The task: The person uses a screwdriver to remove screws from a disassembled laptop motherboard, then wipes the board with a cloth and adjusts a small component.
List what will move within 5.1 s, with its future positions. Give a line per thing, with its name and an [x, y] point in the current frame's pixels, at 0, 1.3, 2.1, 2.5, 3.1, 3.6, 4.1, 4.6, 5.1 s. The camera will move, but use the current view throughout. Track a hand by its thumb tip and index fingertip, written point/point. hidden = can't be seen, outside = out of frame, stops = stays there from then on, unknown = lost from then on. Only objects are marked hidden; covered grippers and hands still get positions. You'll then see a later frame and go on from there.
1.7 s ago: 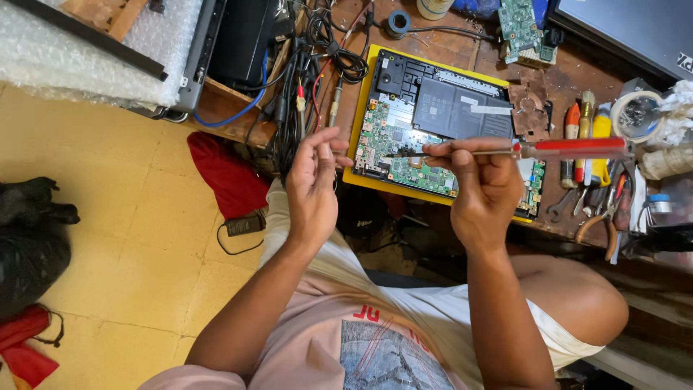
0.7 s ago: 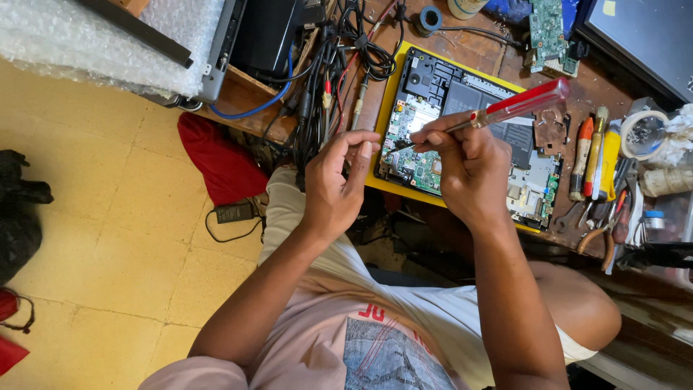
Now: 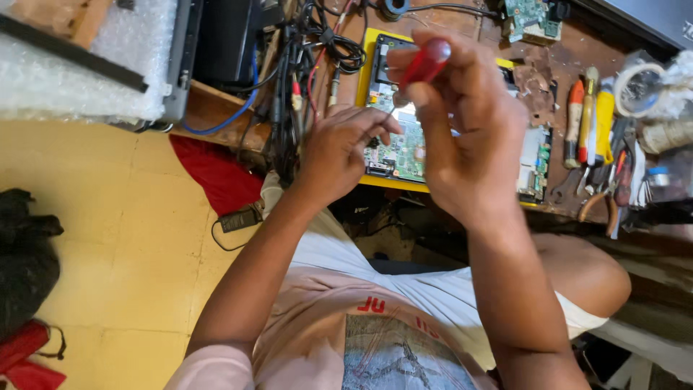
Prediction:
red-handled screwdriver: [412, 81] [408, 96] [518, 129] [538, 158] [536, 180] [560, 188] [568, 177] [489, 150] [438, 130]
left hand: [350, 154]/[391, 138] [380, 128]/[388, 132] [396, 171]/[406, 147] [420, 186]/[427, 163] [407, 170]/[408, 175] [382, 160]/[387, 166] [351, 151]/[359, 127] [352, 147]/[358, 130] [365, 145]/[374, 126]
right hand: [410, 84]/[412, 29] [392, 103]/[384, 92] [557, 127]/[539, 105] [499, 160]/[511, 154] [480, 169]/[496, 174] [511, 173]/[525, 179] [510, 166]/[529, 169] [442, 153]/[461, 155] [398, 145]/[409, 138]

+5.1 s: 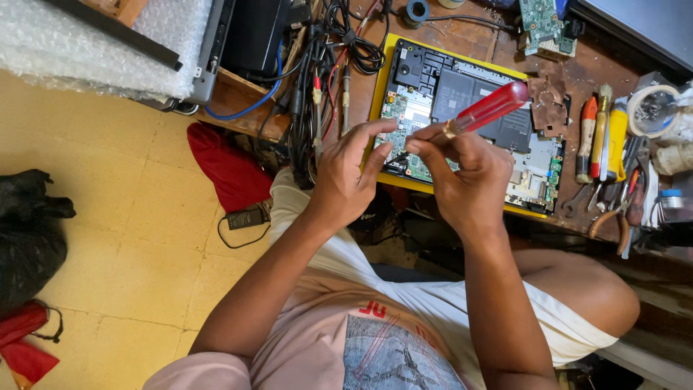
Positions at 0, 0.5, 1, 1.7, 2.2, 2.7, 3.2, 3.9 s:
red-handled screwdriver: [455, 127] [439, 111] [441, 114] [450, 113] [458, 114] [459, 121] [604, 104] [582, 123]
left hand: [383, 138]/[393, 121] [393, 146]/[402, 150] [393, 141]/[418, 144] [397, 143]/[418, 158] [407, 135]/[423, 151] [415, 142]/[418, 154] [423, 164]/[461, 127] [462, 157]/[463, 123]
right hand: [415, 139]/[426, 133] [420, 137]/[424, 71] [411, 130]/[428, 81] [443, 118]/[437, 84] [441, 135]/[439, 80] [453, 121]/[450, 111] [556, 115]/[547, 94] [521, 131]/[515, 126]

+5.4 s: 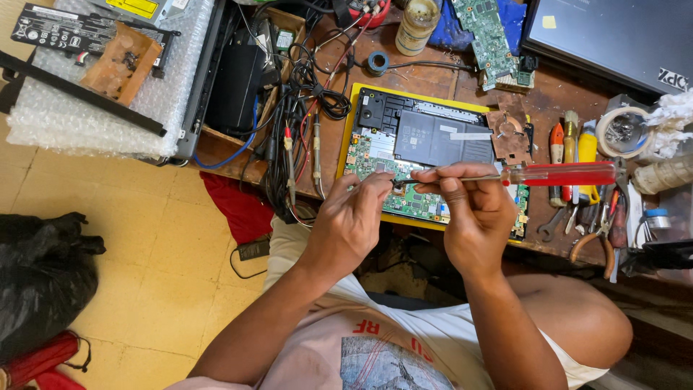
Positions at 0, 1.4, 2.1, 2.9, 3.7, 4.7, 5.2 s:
red-handled screwdriver: [509, 175] [477, 171] [493, 170] [493, 171] [504, 178] [408, 158] [381, 157]
left hand: [386, 193]/[392, 190] [353, 187]/[369, 180] [357, 164]/[361, 162] [371, 162]/[377, 167] [360, 167]/[363, 171] [333, 196]/[336, 186] [332, 195]/[335, 187]
right hand: [449, 174]/[443, 175] [423, 172]/[417, 169] [445, 164]/[440, 162] [444, 165]/[439, 161] [452, 170]/[447, 169] [360, 170]/[355, 174] [347, 169]/[341, 178]

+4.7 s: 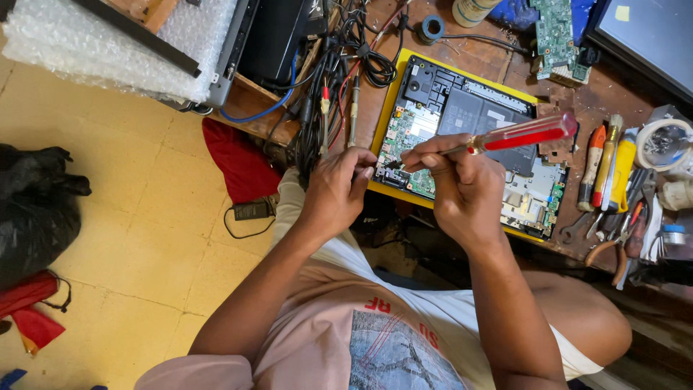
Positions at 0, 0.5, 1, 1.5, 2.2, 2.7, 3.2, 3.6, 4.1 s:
red-handled screwdriver: [479, 143] [450, 138] [430, 143] [427, 138] [405, 136] [379, 133] [404, 104] [605, 182] [559, 184]
left hand: [370, 171]/[375, 161] [370, 170]/[375, 162] [380, 163]/[398, 144] [374, 166]/[415, 153] [400, 150]/[416, 145] [406, 148]/[378, 174] [473, 134]/[471, 154] [512, 159]/[527, 154] [482, 168]/[498, 165]
right hand: [423, 149]/[417, 153] [406, 145]/[398, 154] [386, 158]/[405, 159] [417, 152]/[430, 72] [426, 138]/[428, 108] [420, 141]/[415, 108] [460, 170]/[472, 117] [609, 227]/[600, 218] [577, 234]/[581, 216]

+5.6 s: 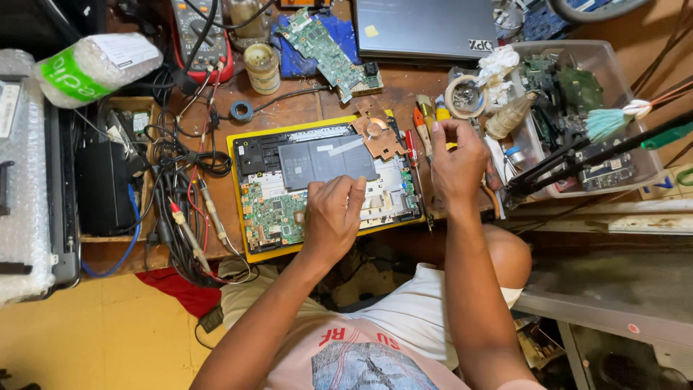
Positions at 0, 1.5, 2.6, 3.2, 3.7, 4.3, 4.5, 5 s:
crumpled white cloth: [498, 65] [343, 30] outside outside [383, 134] [349, 194] stops
left hand: [365, 183]/[359, 200] [304, 129]/[289, 109] [247, 148]/[240, 151] [273, 147]/[263, 149] [311, 208]/[314, 195] [338, 224]/[339, 201] stops
right hand: [434, 123]/[438, 128] [322, 23]/[325, 13] outside outside [363, 132]/[363, 124] [352, 187]/[344, 185] [348, 192]/[340, 191] [352, 193]/[346, 192]

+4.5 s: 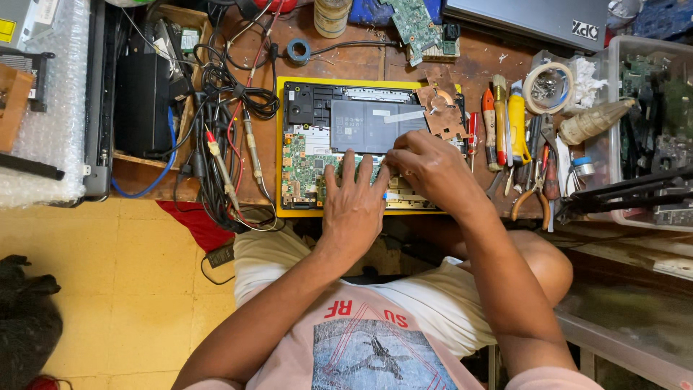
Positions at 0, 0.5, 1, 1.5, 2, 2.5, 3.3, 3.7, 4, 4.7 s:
crumpled white cloth: [394, 166] [394, 168] [396, 169] [424, 158] [424, 151] [472, 137] [401, 164] [391, 160] stops
right hand: [397, 163]/[389, 161] [400, 165]/[394, 163] [403, 167]/[397, 165] [413, 154]/[410, 145] [425, 130]/[417, 136] [467, 139]/[474, 128] [397, 169]/[389, 155] stops

